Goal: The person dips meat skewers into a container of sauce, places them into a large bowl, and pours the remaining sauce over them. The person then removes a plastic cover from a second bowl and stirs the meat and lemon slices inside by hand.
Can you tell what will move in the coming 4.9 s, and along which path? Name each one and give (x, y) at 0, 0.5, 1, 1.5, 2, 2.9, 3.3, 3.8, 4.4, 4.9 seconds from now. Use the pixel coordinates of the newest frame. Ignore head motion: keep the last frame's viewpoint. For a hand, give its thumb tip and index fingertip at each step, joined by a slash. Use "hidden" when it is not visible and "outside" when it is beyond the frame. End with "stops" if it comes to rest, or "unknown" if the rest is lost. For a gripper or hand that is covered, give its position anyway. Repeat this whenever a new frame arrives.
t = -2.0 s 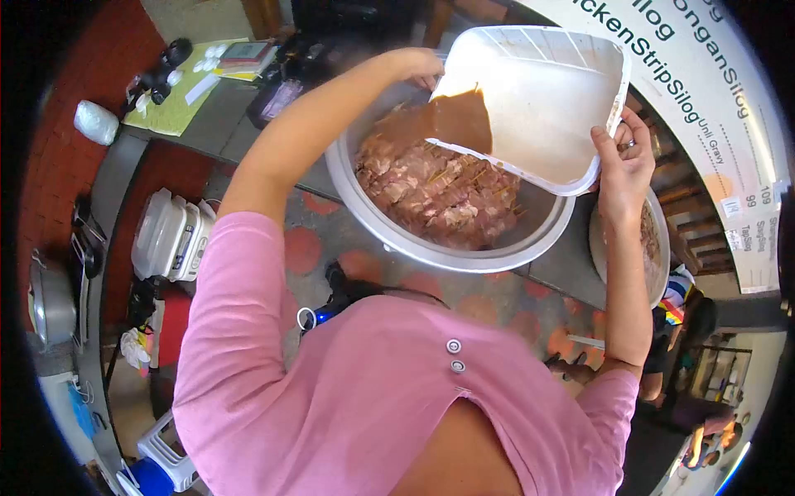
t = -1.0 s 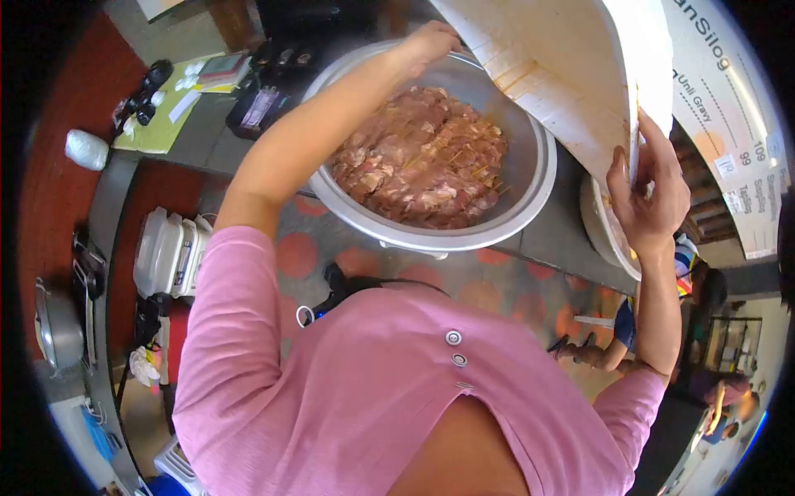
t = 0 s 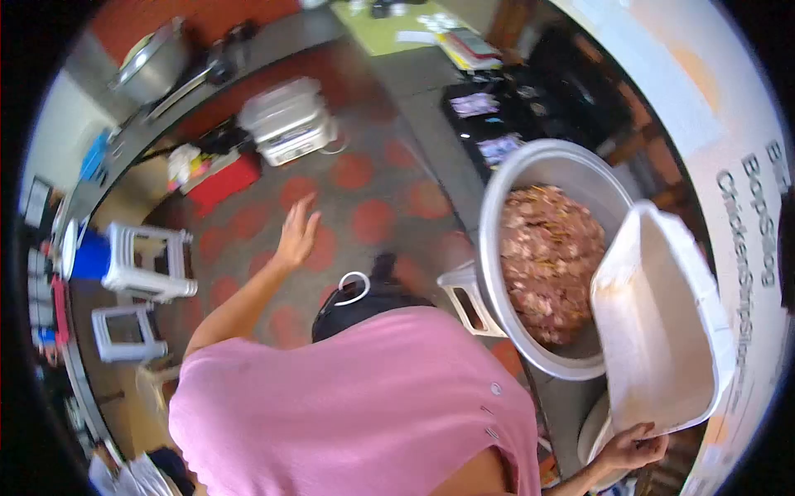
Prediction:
white rectangular plastic tub: (658, 322) (659, 297) (650, 331) (668, 293) (656, 342) (642, 385) (638, 397) (627, 419) (632, 412) (628, 424)
left hand: (321, 217)/(312, 193) (275, 325)/(286, 326) (313, 201)/(319, 210) (404, 236)/(410, 224) (407, 263)/(431, 249) (404, 282)/(422, 263) (391, 305)/(403, 284) (395, 295)/(403, 278) (462, 319)/(481, 286) (537, 272)/(531, 258)
right hand: (653, 424)/(662, 426) (662, 388)/(674, 398) (637, 422)/(647, 433) (618, 388)/(641, 389) (575, 417)/(594, 426) (564, 470)/(576, 484) (586, 478)/(591, 492) (575, 472)/(583, 485) (580, 474)/(588, 491) (577, 483)/outside

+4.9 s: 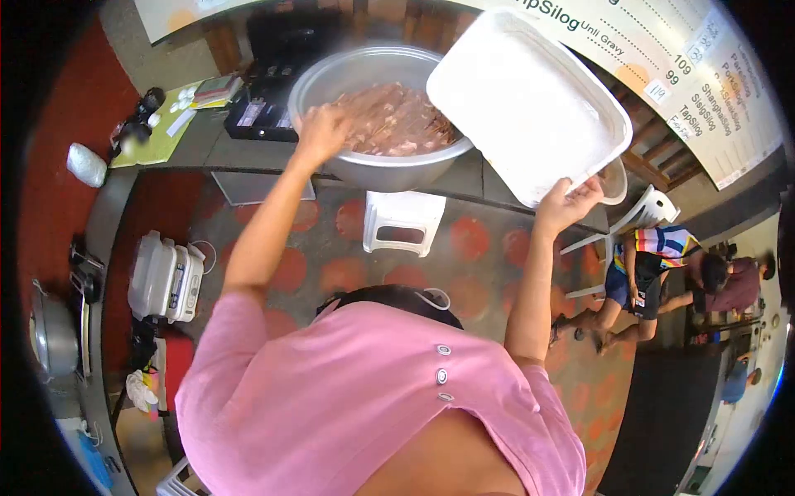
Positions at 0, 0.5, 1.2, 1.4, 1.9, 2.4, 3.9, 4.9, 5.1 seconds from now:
white rectangular plastic tub: (528, 108) (577, 218) (564, 282) (552, 273) (544, 273) (553, 272) (550, 236) (466, 86) (484, 70)
left hand: (354, 117)/(347, 120) (368, 95)/(372, 87) (374, 110)/(374, 102) (375, 120)/(373, 111) (377, 103)/(373, 95) (344, 77)/(339, 80) (346, 96)/(347, 91) (339, 130)/(329, 93) (340, 142)/(312, 102)
right hand: (569, 175)/(588, 173) (561, 285)/(573, 287) (523, 347)/(533, 349) (520, 339)/(532, 343) (519, 339)/(533, 343) (522, 340)/(534, 341) (545, 315)/(562, 320) (521, 133)/(532, 122) (539, 137)/(564, 130)

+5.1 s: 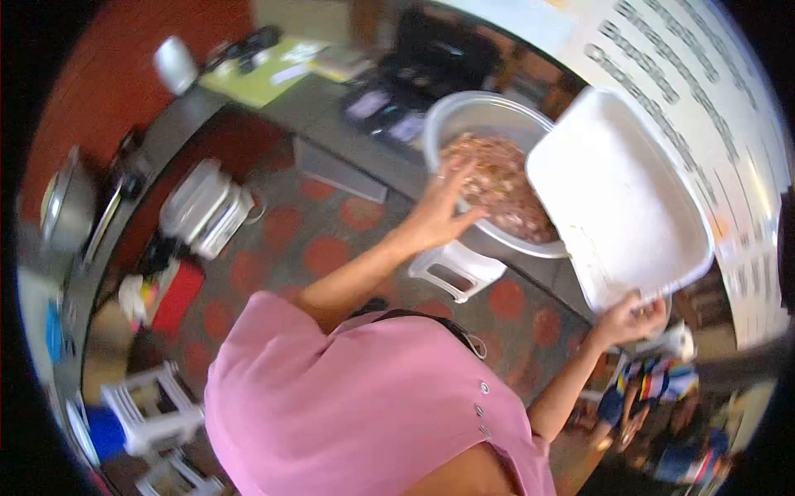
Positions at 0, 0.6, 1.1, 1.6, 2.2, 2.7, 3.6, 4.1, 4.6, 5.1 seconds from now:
white rectangular plastic tub: (619, 198) (326, 150) (251, 132) (288, 89) stops
clear plastic cover: (643, 280) (643, 280) (643, 280) (643, 280) (643, 280) (643, 280) (643, 280) (646, 288) (664, 287) (713, 287)
left hand: (480, 210)/(472, 157) (305, 192)/(312, 184) (226, 147)/(239, 149) (266, 93)/(282, 103) (314, 180)/(318, 188) (532, 312)/(526, 313) (624, 263)/(619, 271) (668, 271)/(661, 278) (666, 272)/(663, 274) (665, 282)/(666, 270)
right hand: (637, 287)/(656, 290) (388, 202)/(408, 187) (383, 190)/(388, 184) (421, 214)/(426, 210) (522, 309)/(526, 304) (606, 372)/(609, 367) (650, 327)/(661, 320) (645, 310)/(662, 300) (692, 291)/(688, 289) (745, 296)/(747, 290)

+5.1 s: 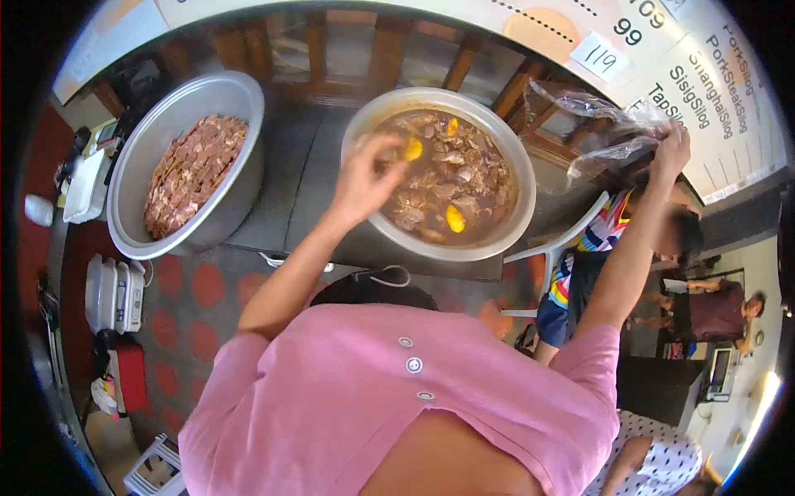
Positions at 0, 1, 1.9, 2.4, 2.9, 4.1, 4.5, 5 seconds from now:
clear plastic cover: (599, 129) (318, 90) (323, 180) (321, 178) (306, 179) hidden hidden hidden
left hand: (405, 164)/(402, 143) (317, 88)/(306, 61) (324, 170)/(324, 156) (320, 149)/(315, 144) (354, 137)/(346, 135) (265, 166)/(282, 136) (264, 180)/(286, 153) (259, 188)/(274, 154)
right hand: (669, 122)/(670, 113) (401, 193)/(398, 154) (507, 228)/(536, 219) (524, 218)/(542, 214) (520, 161)/(520, 164) (570, 158)/(550, 138) (572, 161)/(545, 137) (570, 151)/(547, 133)

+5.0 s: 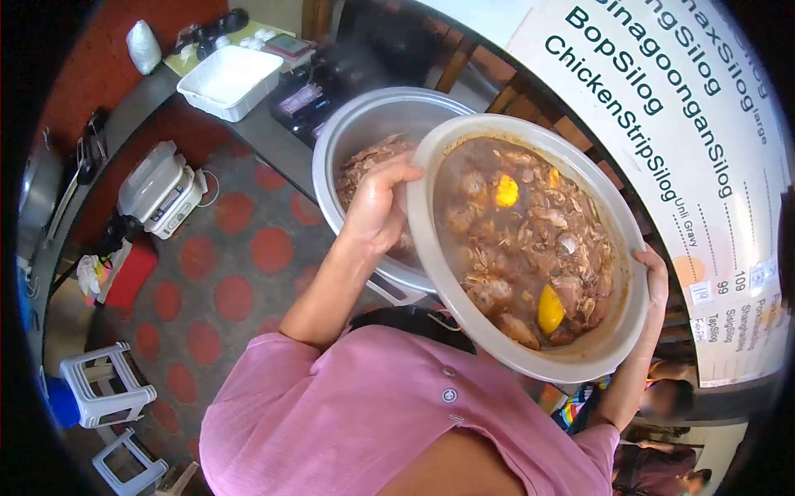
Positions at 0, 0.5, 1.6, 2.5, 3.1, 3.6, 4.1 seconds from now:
beige bowl of marinated meat and lemon: (528, 246) (532, 248) (535, 251) (538, 251) (537, 254) (539, 244) (586, 273)
left hand: (419, 163)/(439, 147) (410, 171)/(429, 155) (404, 184)/(421, 170) (399, 191)/(418, 175) (399, 191)/(417, 178) (417, 178)/(431, 158) (543, 230)/(547, 213)
right hand: (639, 249)/(625, 230) (640, 236)/(625, 223) (645, 220)/(624, 201) unknown

